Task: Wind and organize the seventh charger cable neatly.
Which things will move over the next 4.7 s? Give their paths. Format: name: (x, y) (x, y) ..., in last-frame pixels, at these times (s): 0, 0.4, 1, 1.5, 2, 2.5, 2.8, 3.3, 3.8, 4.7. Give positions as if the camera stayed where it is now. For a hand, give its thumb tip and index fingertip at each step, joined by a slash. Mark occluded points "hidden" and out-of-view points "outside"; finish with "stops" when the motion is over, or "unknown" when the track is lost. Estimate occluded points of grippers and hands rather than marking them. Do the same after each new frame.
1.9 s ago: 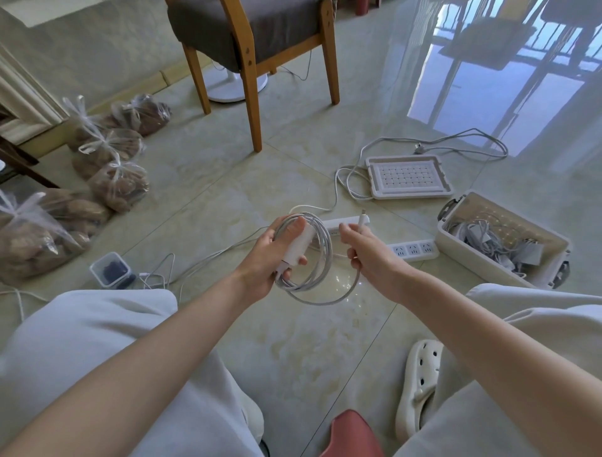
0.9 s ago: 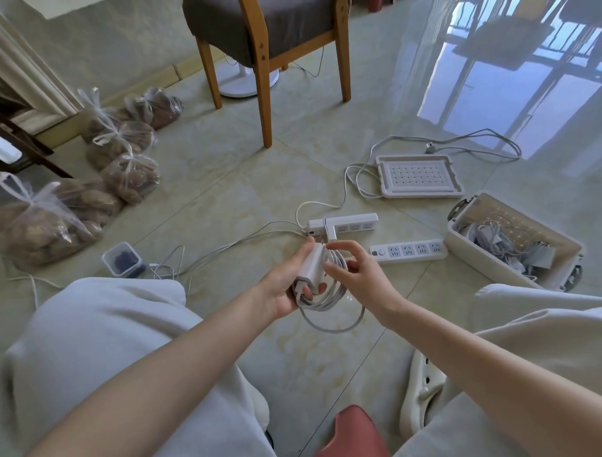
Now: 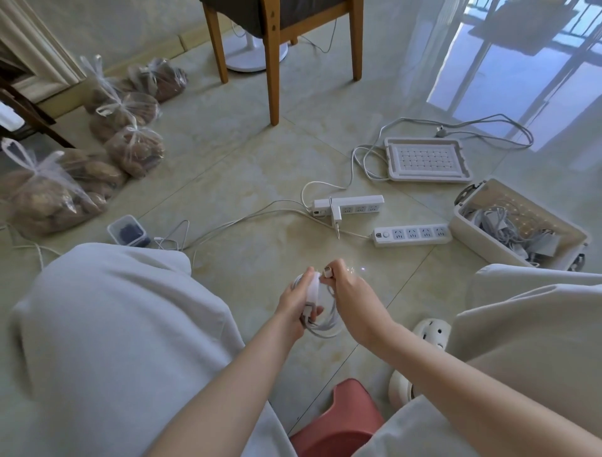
white charger with cable: (315, 296) (290, 299) (329, 296) (333, 305) (326, 305) (312, 298) (326, 284) (332, 284) (331, 289) (350, 287)
left hand: (316, 266)/(319, 276) (287, 273)/(291, 288) (325, 264)/(348, 290) (337, 273)/(348, 294) (334, 274)/(331, 280) (317, 269)/(316, 277) (331, 258)/(331, 260) (335, 252)/(347, 271) (333, 257)/(342, 274) (363, 254)/(364, 274)
right hand: (338, 286)/(327, 273) (359, 256)/(344, 254) (344, 309)/(335, 295) (338, 312)/(340, 308) (352, 287)/(340, 293) (362, 276)/(353, 279) (377, 281)/(370, 283) (353, 288)/(350, 269) (356, 296)/(347, 277) (363, 283)/(360, 287)

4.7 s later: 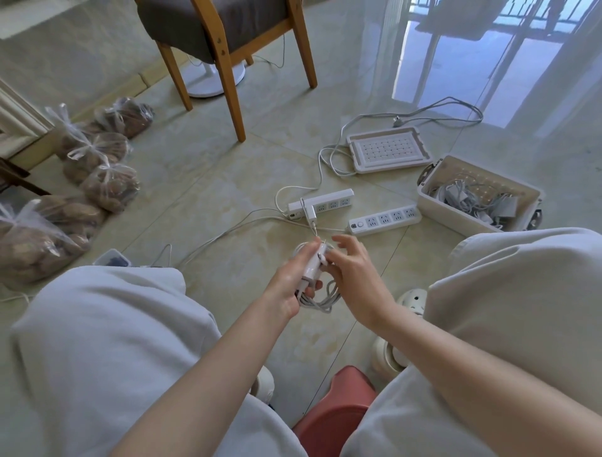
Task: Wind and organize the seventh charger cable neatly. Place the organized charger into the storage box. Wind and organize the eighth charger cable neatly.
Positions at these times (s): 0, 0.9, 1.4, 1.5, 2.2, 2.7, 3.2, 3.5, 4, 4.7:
white charger with cable: (315, 270) (333, 226) (352, 193) (360, 192) (415, 185) (498, 204) (480, 211) (481, 209) (488, 214) (488, 214)
left hand: (321, 238)/(326, 256) (342, 199)/(343, 201) (355, 157)/(356, 171) (360, 150)/(362, 168) (411, 162)/(414, 173) (443, 204)/(452, 201) (443, 207)/(454, 208) (436, 211)/(449, 211) (401, 199)/(406, 199) (303, 209)/(303, 201)
right hand: (327, 265)/(325, 269) (360, 214)/(345, 220) (360, 170)/(350, 189) (364, 162)/(358, 187) (414, 172)/(412, 176) (493, 193)/(515, 198) (469, 210)/(501, 199) (480, 206)/(501, 198) (429, 200)/(425, 185) (346, 225)/(350, 218)

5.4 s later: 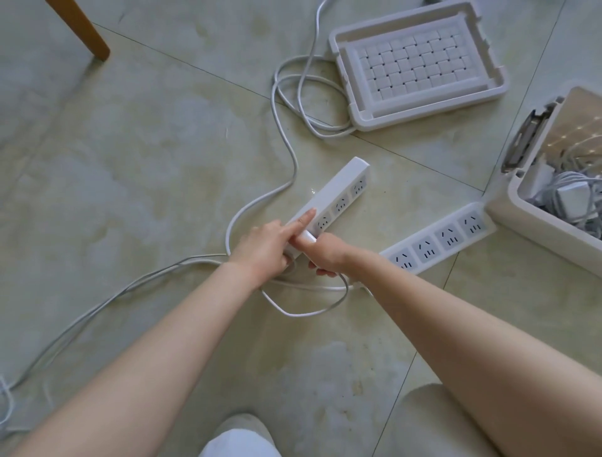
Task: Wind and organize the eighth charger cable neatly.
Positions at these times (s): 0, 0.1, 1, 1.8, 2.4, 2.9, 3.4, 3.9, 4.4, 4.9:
white charger with long cable: (306, 240) (303, 239) (312, 244) (323, 249) (323, 237) (348, 250) (361, 228) (379, 184) hidden hidden
white power strip: (325, 207) (322, 206) (333, 214) (349, 223) (349, 217) (339, 208) (323, 227) stops
left hand: (285, 247)/(314, 200) (283, 244)/(311, 198) (288, 253)/(318, 206) (295, 262)/(323, 211) (303, 255)/(297, 217) (316, 259)/(289, 225) (276, 253)/(272, 251) (338, 216)/(399, 273) unknown
right hand: (286, 231)/(302, 253) (285, 230)/(302, 254) (295, 236)/(305, 260) (301, 236)/(314, 260) (314, 224)/(315, 253) (334, 234)/(338, 263) (336, 216)/(343, 230) (353, 158)/(337, 200) unknown

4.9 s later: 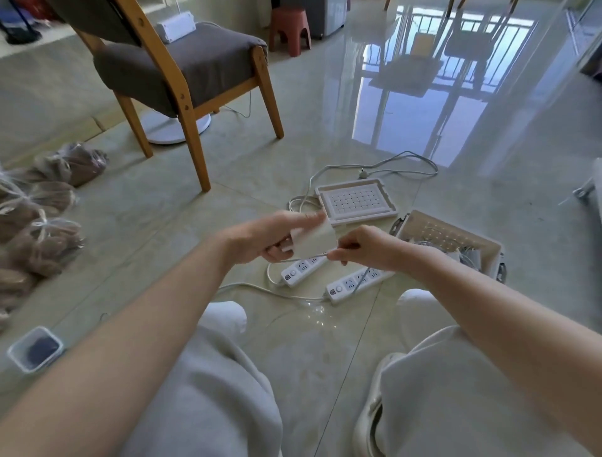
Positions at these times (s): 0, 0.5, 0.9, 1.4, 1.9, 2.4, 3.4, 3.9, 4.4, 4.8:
white charger with long cable: (313, 238) (289, 234) (291, 230) (290, 213) (290, 224) (279, 259) (278, 238) (312, 258) (285, 248) (288, 248)
left hand: (325, 216)/(314, 245) (297, 234)/(277, 237) (291, 209)/(286, 233) (279, 202)/(302, 214) (283, 206)/(294, 226) (291, 259)/(272, 257) (272, 212)/(272, 228) (317, 233)/(315, 262) (291, 244)/(274, 242) (290, 229)/(277, 241)
right hand: (327, 253)/(346, 265) (319, 227)/(323, 246) (292, 260)/(286, 264) (299, 260)/(286, 266) (302, 294)/(311, 312) (307, 250)/(328, 267) (281, 290)/(271, 289) (318, 284)/(316, 297) (318, 252)/(323, 259) (294, 298)/(290, 289)

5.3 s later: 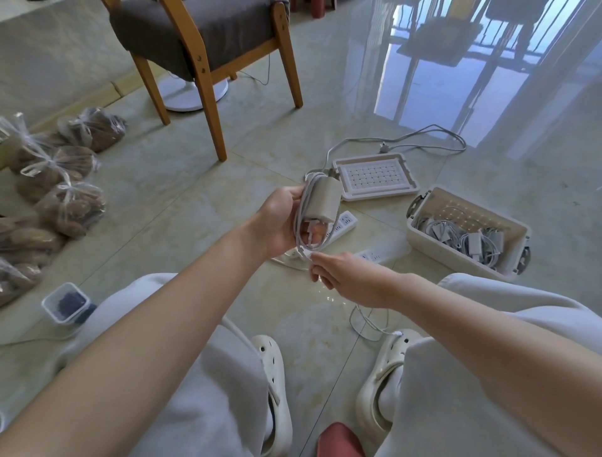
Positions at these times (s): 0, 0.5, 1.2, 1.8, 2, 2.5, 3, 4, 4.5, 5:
white charger with long cable: (321, 201) (292, 252) (298, 206) (300, 199) (314, 230) (290, 237) (284, 216) (298, 254) (299, 226) (297, 201)
left hand: (313, 187)/(336, 206) (309, 236)/(292, 248) (303, 202)/(287, 201) (294, 195)/(312, 196) (326, 208)/(329, 228) (298, 226)/(279, 231) (282, 202)/(265, 208) (312, 232)/(296, 243) (302, 215)/(282, 220) (283, 196)/(308, 199)
right hand: (325, 268)/(313, 274) (339, 245)/(333, 254) (317, 233)/(303, 236) (308, 268)/(310, 282) (323, 259)/(342, 279) (331, 234)/(345, 248) (298, 269)/(295, 273) (341, 227)/(343, 240) (314, 245)/(311, 252) (301, 259)/(292, 260)

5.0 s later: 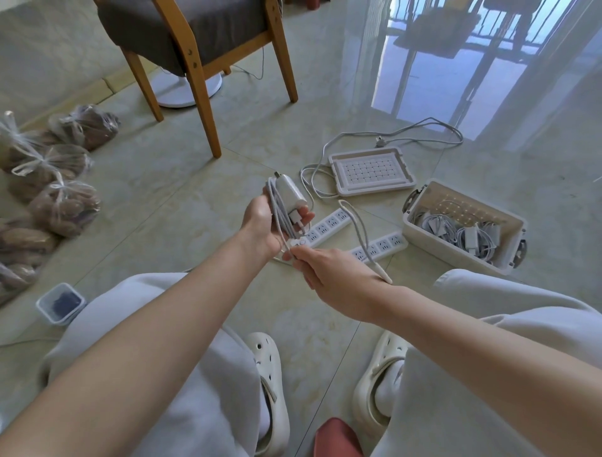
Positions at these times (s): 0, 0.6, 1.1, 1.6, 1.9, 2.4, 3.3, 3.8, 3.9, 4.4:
white charger with long cable: (288, 198) (295, 206) (302, 247) (304, 270) (308, 279) (321, 228) (307, 215) (309, 225) (312, 231) (318, 228)
left hand: (274, 193)/(299, 196) (291, 192)/(309, 211) (310, 209)/(289, 235) (314, 222)/(299, 249) (323, 225)/(307, 257) (307, 184)/(294, 186) (324, 205)/(294, 207) (327, 220)/(293, 216) (331, 227)/(299, 222) (327, 207)/(308, 221)
right hand: (293, 257)/(284, 258) (321, 240)/(327, 257) (345, 230)/(352, 236) (314, 251)/(316, 246) (312, 267)/(317, 262) (332, 218)/(341, 231) (343, 237)/(338, 235) (359, 234)/(347, 231) (351, 226)/(343, 215) (374, 231)/(360, 233)

